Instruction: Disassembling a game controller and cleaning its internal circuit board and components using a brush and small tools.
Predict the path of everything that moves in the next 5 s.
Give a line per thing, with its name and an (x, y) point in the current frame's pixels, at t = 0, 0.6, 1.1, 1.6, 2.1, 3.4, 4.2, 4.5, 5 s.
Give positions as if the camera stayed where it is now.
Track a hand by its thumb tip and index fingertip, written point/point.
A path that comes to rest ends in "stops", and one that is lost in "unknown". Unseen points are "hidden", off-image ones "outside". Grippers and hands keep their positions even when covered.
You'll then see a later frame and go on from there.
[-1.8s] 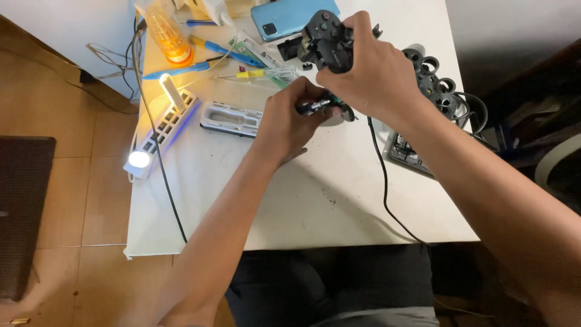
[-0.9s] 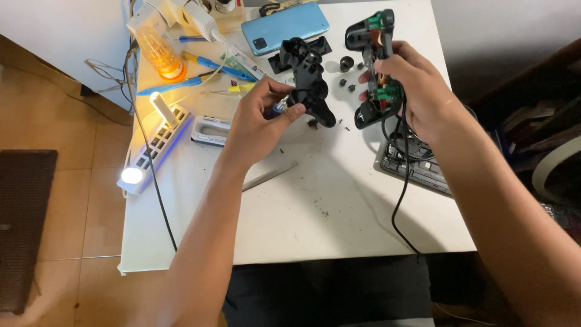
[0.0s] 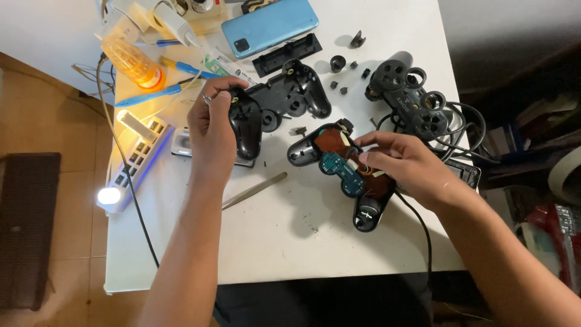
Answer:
black controller back shell: (277, 100) (289, 112) (258, 98) (245, 229) (270, 217) (240, 167) (230, 180) (224, 184) (274, 234)
controller front half with circuit board: (347, 171) (331, 187) (330, 188) (334, 184) (336, 173) stops
dark blue precision screwdriver: (208, 100) (217, 106) (183, 114) (178, 229) (216, 211) (193, 205) (186, 204) (154, 205) (213, 225)
left hand: (217, 94)/(240, 86) (233, 95)/(257, 92) (202, 103)/(218, 98) (202, 217)/(217, 219) (233, 200)/(250, 207) (209, 185)/(217, 181) (189, 187)/(206, 182) (165, 188)/(185, 195) (231, 214)/(250, 220)
right hand: (364, 156)/(351, 147) (350, 175)/(338, 163) (351, 193)/(354, 140) (340, 209)/(330, 175) (345, 199)/(339, 167) (200, 92)/(191, 98) (293, 104)/(295, 107) (324, 125)/(321, 113) (346, 270)/(358, 245)

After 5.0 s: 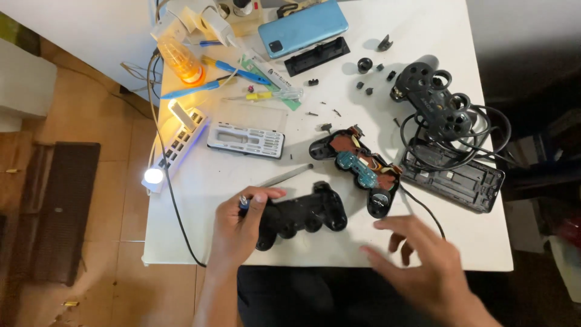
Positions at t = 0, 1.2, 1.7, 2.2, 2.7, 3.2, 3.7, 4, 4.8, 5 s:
black controller back shell: (300, 213) (311, 204) (313, 203) (313, 203) (306, 208) (304, 211) (311, 206) (308, 202) (335, 204) (334, 202)
blue-handled brush: (192, 90) (192, 90) (192, 90) (205, 128) (219, 172) (236, 225) (238, 218) (300, 222) (311, 198) (305, 199)
dark blue precision screwdriver: (244, 203) (258, 165) stops
left hand: (262, 191)/(278, 200) (241, 102)/(256, 92) (208, 81)/(217, 77) (205, 83)/(214, 86) (181, 41)/(189, 53) (231, 229)/(240, 199) (244, 211)/(270, 202) (321, 212)/(310, 212) (339, 186)/(326, 197) (341, 193)/(311, 203)
right hand: (364, 252)/(377, 229) (339, 231)/(345, 224) (346, 232)/(350, 225) (347, 234)/(351, 225) (338, 249)/(339, 236) (335, 257)/(332, 245) (335, 251)/(333, 234) (340, 249)/(338, 237) (339, 245)/(340, 233) (339, 245)/(339, 234)

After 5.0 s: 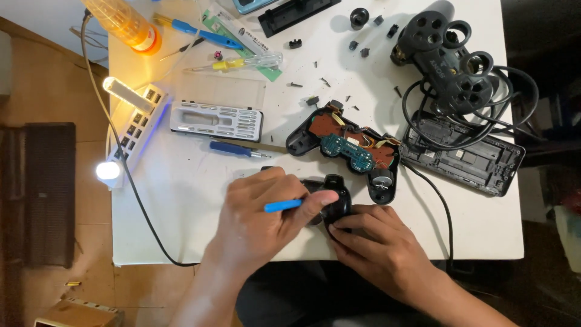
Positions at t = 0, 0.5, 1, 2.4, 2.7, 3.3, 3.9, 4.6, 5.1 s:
black controller back shell: (325, 194) (271, 184) (286, 181) (288, 183) (288, 185) (280, 175) (281, 179) (306, 181) (315, 189)
blue-handled brush: (286, 205) (336, 206) (326, 205) (291, 215) (317, 217) (316, 194) (325, 201) (290, 193) (278, 179)
left hand: (331, 196)/(293, 209) (364, 197)/(329, 213) (358, 203)/(321, 232) (322, 206)/(289, 240) (338, 212)/(306, 243) (338, 186)/(311, 211) (355, 208)/(318, 223) (312, 194)/(267, 221) (303, 177)/(267, 201)
right hand: (332, 244)/(331, 233) (333, 243)/(332, 234) (340, 236)/(337, 231) (326, 233)/(335, 224) (332, 232)/(338, 224) (326, 234)/(334, 224) (332, 229)/(336, 222) (332, 234)/(320, 219) (331, 232)/(320, 218)

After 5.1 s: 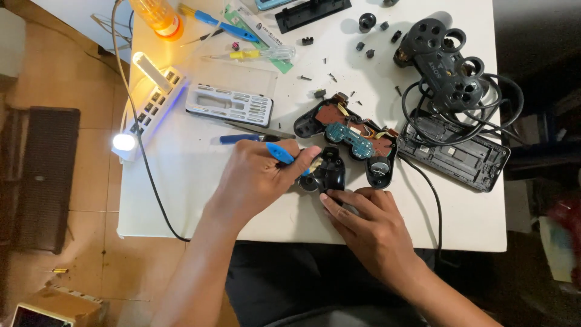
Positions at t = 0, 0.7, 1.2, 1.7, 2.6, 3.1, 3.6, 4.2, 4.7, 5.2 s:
black controller back shell: (320, 171) (315, 172) (300, 170) (296, 170) (292, 158) (286, 158) (291, 170) (295, 165) (301, 163) (290, 155)
blue-handled brush: (287, 157) (294, 145) (252, 153) (247, 144) (298, 179) (324, 197) (190, 167) (232, 170) (232, 175) (204, 178)
left hand: (313, 151)/(278, 171) (318, 141)/(279, 167) (282, 144)/(253, 171) (270, 129)/(243, 161) (328, 172)/(304, 197) (346, 203)/(313, 209) (208, 147)/(207, 176) (248, 158)/(223, 181) (260, 173)/(261, 175) (211, 156)/(224, 180)
right hand: (332, 212)/(323, 197) (331, 211)/(319, 198) (330, 212)/(320, 198) (330, 214)/(319, 198) (330, 214)/(321, 198) (333, 216)/(326, 211) (328, 212)/(320, 205) (330, 213)/(320, 204) (325, 220)/(328, 217) (298, 186)/(295, 182)

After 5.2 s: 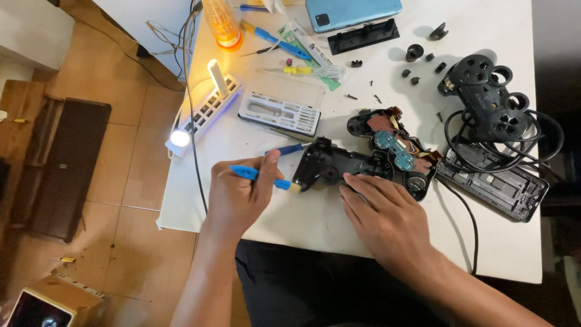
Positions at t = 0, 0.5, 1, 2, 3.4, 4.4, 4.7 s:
black controller back shell: (340, 165) (342, 160) (344, 159) (345, 161) (316, 158) (370, 156) (376, 152)
blue-handled brush: (263, 178) (278, 170) (280, 176) (315, 124) (273, 127) (227, 196) (326, 172)
left hand: (276, 158)/(278, 183) (295, 155)/(277, 188) (305, 163)/(279, 185) (335, 110)/(295, 139) (292, 110)/(267, 142) (220, 182)/(246, 180) (354, 148)/(335, 161)
right hand: (345, 196)/(343, 192) (343, 191)/(339, 176) (340, 196)/(338, 175) (342, 194)/(339, 175) (318, 180)/(323, 139) (371, 173)/(374, 128) (369, 179)/(370, 128)

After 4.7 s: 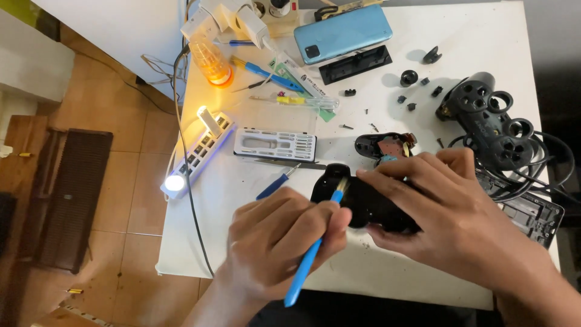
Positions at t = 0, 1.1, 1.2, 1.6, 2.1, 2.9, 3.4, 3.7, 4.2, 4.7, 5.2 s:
black controller back shell: (370, 200) (370, 210) (374, 229) (357, 149) (357, 132) (363, 131) (338, 115) (340, 108) (335, 108) (318, 131) (293, 217)
blue-handled brush: (315, 243) (213, 243) (200, 250) (273, 230) (311, 186) (278, 148) (259, 141) (232, 149) (306, 164) (233, 170) (226, 243)
left hand: (343, 217)/(324, 228) (218, 215)/(242, 227) (203, 219)/(233, 234) (303, 233)/(291, 220) (334, 183)/(325, 177) (300, 157)/(289, 115) (282, 130)/(275, 115) (217, 142)/(243, 113) (320, 148)/(331, 141) (277, 176)/(256, 162) (250, 239)/(246, 235)
right hand: (366, 226)/(362, 177) (381, 243)/(374, 175) (387, 251)/(377, 188) (364, 173)/(366, 118) (361, 157)/(361, 106) (365, 150)/(375, 88) (399, 136)/(386, 118) (386, 127)/(378, 115) (387, 131)/(377, 122) (367, 147)/(359, 134) (340, 225)/(340, 223)

